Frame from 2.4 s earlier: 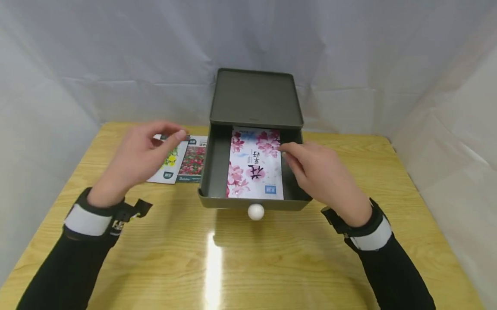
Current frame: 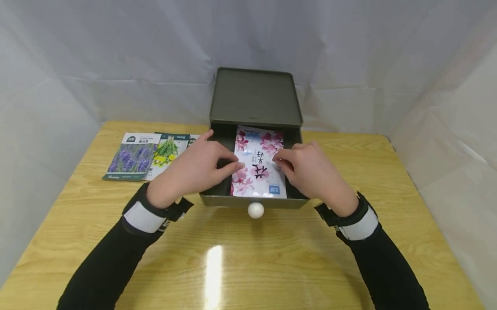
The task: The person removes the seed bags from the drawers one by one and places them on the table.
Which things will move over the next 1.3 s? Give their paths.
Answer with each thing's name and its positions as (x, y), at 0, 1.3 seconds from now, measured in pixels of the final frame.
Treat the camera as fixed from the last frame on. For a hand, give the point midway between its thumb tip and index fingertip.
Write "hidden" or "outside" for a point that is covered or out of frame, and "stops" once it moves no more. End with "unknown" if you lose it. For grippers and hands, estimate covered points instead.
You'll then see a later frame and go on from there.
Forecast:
white cherry blossom seed packet: (259, 163) (249, 168)
left hand: (234, 168) (218, 164)

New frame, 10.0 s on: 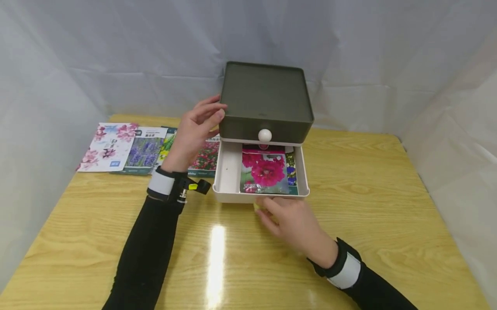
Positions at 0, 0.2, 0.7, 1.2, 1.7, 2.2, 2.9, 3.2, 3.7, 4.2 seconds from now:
magenta hollyhock seed packet: (264, 170) (264, 170) (264, 170) (264, 170) (264, 170) (267, 173) (265, 174) (271, 174) (300, 169) (356, 129)
left hand: (220, 113) (219, 113) (219, 113) (218, 112) (225, 145) (241, 178) (239, 174) (240, 172) (256, 178) (251, 169)
right hand: (251, 207) (251, 214) (251, 223) (252, 223) (280, 182) (273, 177) (270, 175) (277, 176) (309, 166) (362, 136)

